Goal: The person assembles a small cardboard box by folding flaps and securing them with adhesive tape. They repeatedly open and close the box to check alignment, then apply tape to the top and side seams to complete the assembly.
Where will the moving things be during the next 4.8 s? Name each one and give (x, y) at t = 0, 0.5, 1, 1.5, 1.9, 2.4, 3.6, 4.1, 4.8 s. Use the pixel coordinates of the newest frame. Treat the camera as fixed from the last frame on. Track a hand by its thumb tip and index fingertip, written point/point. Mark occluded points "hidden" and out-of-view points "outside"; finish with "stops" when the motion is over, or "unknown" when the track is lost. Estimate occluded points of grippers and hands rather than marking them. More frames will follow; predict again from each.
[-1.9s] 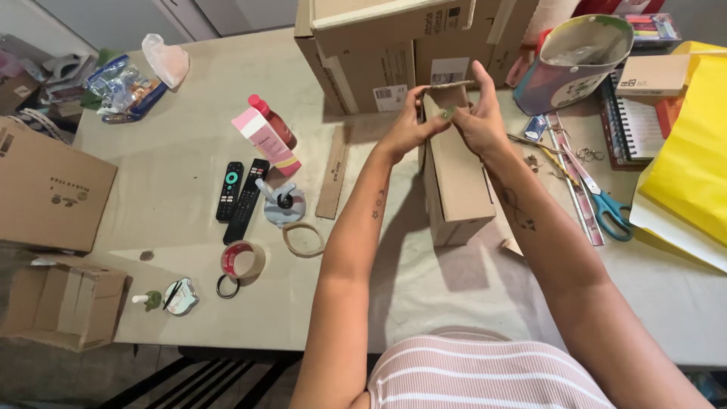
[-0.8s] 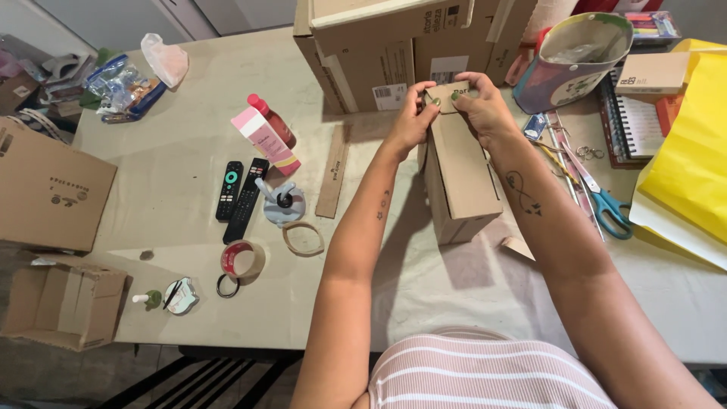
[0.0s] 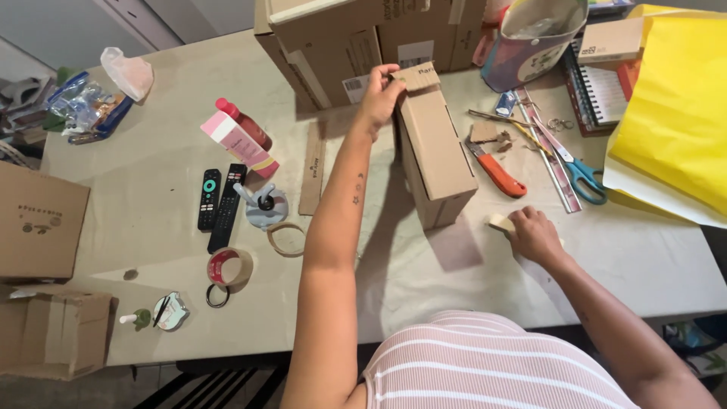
flattened masking tape roll: (508, 226) (588, 168) (530, 122) (518, 92) (526, 112) hidden (534, 142) (520, 167) (520, 167)
short masking tape strip: hidden hidden hidden hidden (475, 69) (488, 65) (479, 52) (445, 60) (411, 78)
left hand: (402, 83)/(399, 70) (521, 103)/(498, 72) (466, 54)/(471, 63) (468, 49)/(474, 48) (473, 74)/(470, 65) (506, 80)/(488, 42) (462, 69)/(491, 37) (445, 82)/outside (400, 77)/(383, 55)
right hand: (507, 231)/(510, 217) (539, 120)/(542, 113) (503, 101)/(512, 79) (491, 99)/(486, 61) (492, 90)/(484, 82) (499, 80)/(505, 76) (527, 145)/(522, 126) (435, 69)/(454, 36) (441, 65)/(447, 63)

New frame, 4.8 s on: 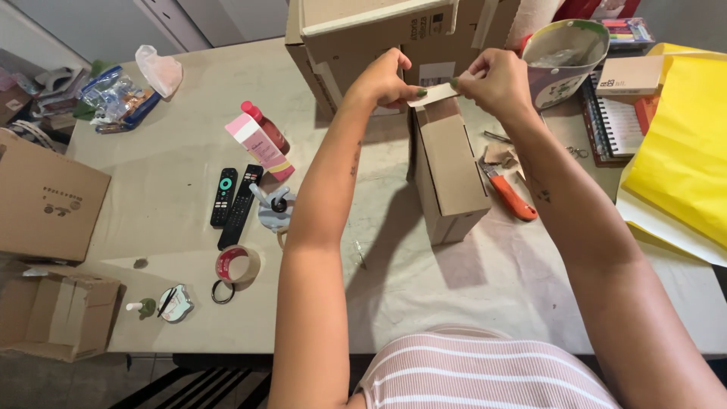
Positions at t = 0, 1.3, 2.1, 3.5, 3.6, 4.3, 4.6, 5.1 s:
short masking tape strip: (433, 94) (433, 112) (439, 110) (441, 109) (439, 109) (445, 109) (440, 114) (449, 117)
left hand: (422, 93)/(408, 71) (417, 113)/(415, 99) (423, 110)/(417, 98) (418, 117)/(411, 114) (416, 117)/(407, 116) (449, 145)/(425, 113) (454, 141)/(426, 114) (464, 142)/(429, 116)
right hand: (462, 84)/(469, 83) (454, 109)/(466, 90) (432, 219)/(443, 184) (432, 109)/(439, 111) (434, 115)/(439, 112) (425, 119)/(436, 114) (454, 108)/(453, 113) (458, 111)/(446, 114)

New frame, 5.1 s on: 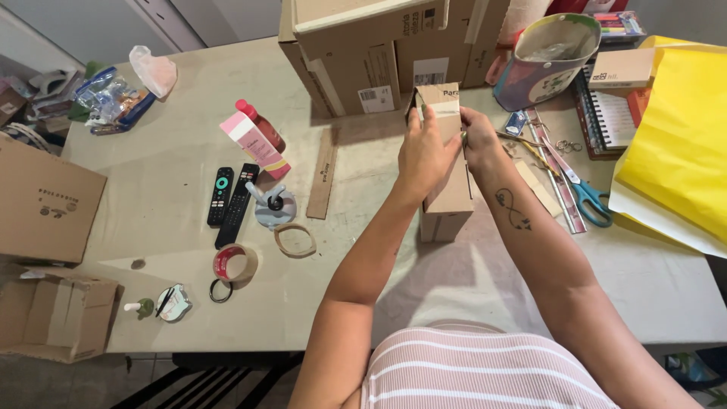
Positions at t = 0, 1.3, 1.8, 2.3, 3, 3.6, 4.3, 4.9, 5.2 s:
small cardboard box: (443, 165) (445, 166) (443, 166) (429, 148) (407, 123) (404, 123) (413, 153) (411, 186) (411, 185)
left hand: (459, 134)/(425, 108) (461, 136)/(444, 113) (464, 142)/(427, 125) (373, 110)/(372, 91) (349, 140)/(335, 120) (340, 136)/(336, 113) (365, 159)/(340, 109) (379, 173)/(365, 145) (372, 168)/(364, 157)
right hand: (453, 103)/(442, 107) (449, 106)/(455, 102) (435, 109)/(445, 103) (455, 86)/(452, 91) (478, 92)/(467, 94) (464, 97)/(454, 86) (457, 107)/(461, 85) (457, 145)/(457, 129) (459, 142)/(468, 143)

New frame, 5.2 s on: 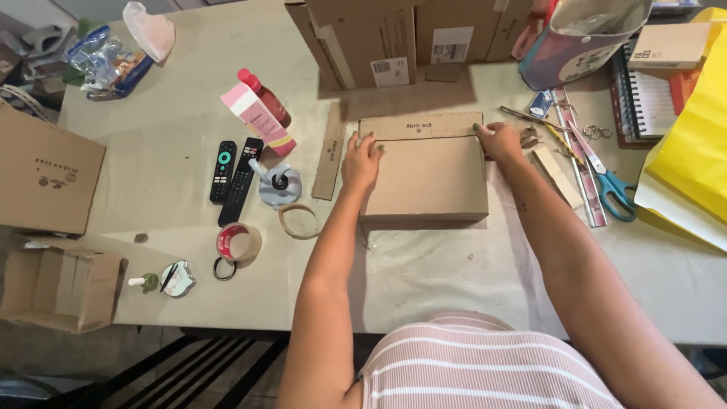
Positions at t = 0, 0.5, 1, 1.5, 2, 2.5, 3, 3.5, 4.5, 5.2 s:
small cardboard box: (423, 168) (421, 169) (429, 107) (454, 105) (496, 82) (489, 87) (477, 118) (440, 130) (438, 130) (432, 171)
left hand: (382, 149)/(374, 136) (371, 132)/(359, 132) (352, 122)/(347, 77) (371, 134)/(363, 105) (382, 149)/(384, 155) (396, 144)/(378, 125) (407, 175)/(378, 114) (431, 176)/(406, 116) (377, 88)/(354, 60) (378, 139)/(366, 143)
right hand: (477, 124)/(487, 125) (476, 130)/(475, 131) (502, 110)/(506, 62) (528, 127)/(549, 86) (583, 138)/(614, 141) (570, 134)/(611, 129) (548, 145)/(589, 104) (516, 135)/(541, 84) (523, 115)/(521, 92) (479, 128)/(485, 129)

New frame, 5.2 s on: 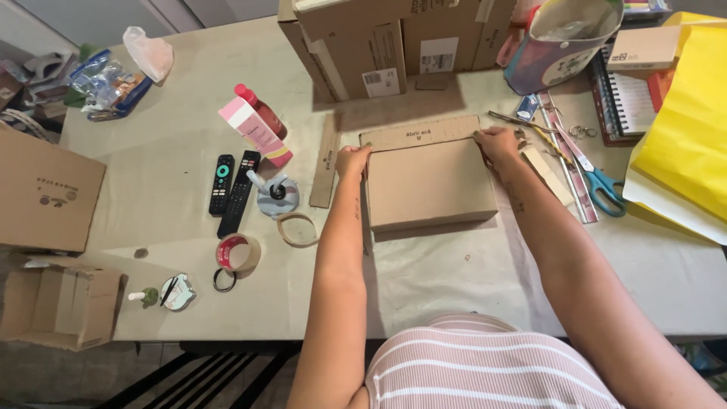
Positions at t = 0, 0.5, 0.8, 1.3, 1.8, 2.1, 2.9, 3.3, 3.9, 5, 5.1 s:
flattened masking tape roll: (548, 176) (539, 161) (550, 132) (522, 120) (497, 116) (499, 120) (464, 125) (510, 113) (483, 108) (541, 161) (545, 160)
long masking tape strip: hidden hidden hidden hidden hidden hidden hidden (442, 112) (416, 127) (429, 121) (424, 129)
left hand: (375, 147)/(364, 152) (370, 141)/(355, 120) (403, 115)/(404, 105) (503, 130)/(485, 98) (460, 121)/(450, 101) (470, 128)/(468, 112) (455, 124)/(449, 117) (384, 110)/(386, 112) (390, 119)/(384, 123) (363, 124)/(364, 123) (356, 129)/(357, 128)
right hand: (472, 133)/(477, 133) (536, 174)/(552, 167) (545, 149)/(557, 141) (510, 120)/(512, 110) (511, 126)/(524, 99) (486, 129)/(502, 106) (465, 137)/(474, 109) (512, 114)/(504, 106) (499, 96)/(505, 72) (501, 122)/(484, 127) (504, 133)/(493, 123)

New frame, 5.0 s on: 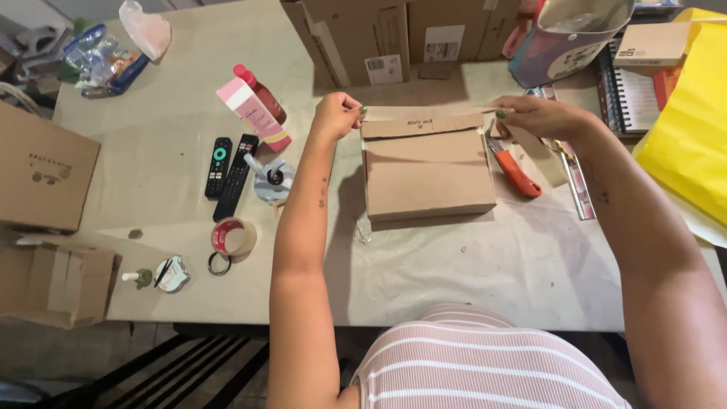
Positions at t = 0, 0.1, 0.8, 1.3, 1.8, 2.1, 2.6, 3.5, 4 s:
flattened masking tape roll: (541, 155) (545, 154) (544, 131) hidden hidden hidden hidden (545, 164) (545, 164)
long masking tape strip: (429, 110) (424, 118) (433, 125) (416, 106) (384, 141) (388, 131) (391, 133) (441, 110) (424, 89)
left hand: (362, 111)/(363, 109) (355, 115)/(357, 115) (346, 116)/(348, 115) (352, 95)/(291, 117) (468, 107)/(466, 94) (482, 104)/(467, 109) (485, 119)/(481, 116) (451, 124)/(450, 53) (379, 136)/(392, 132)
right hand: (502, 114)/(485, 118) (505, 126)/(494, 115) (528, 128)/(521, 129) (487, 95)/(480, 96) (480, 103)/(476, 104) (492, 103)/(491, 106) (496, 115)/(495, 110) (452, 105)/(458, 111) (480, 60)/(486, 72)

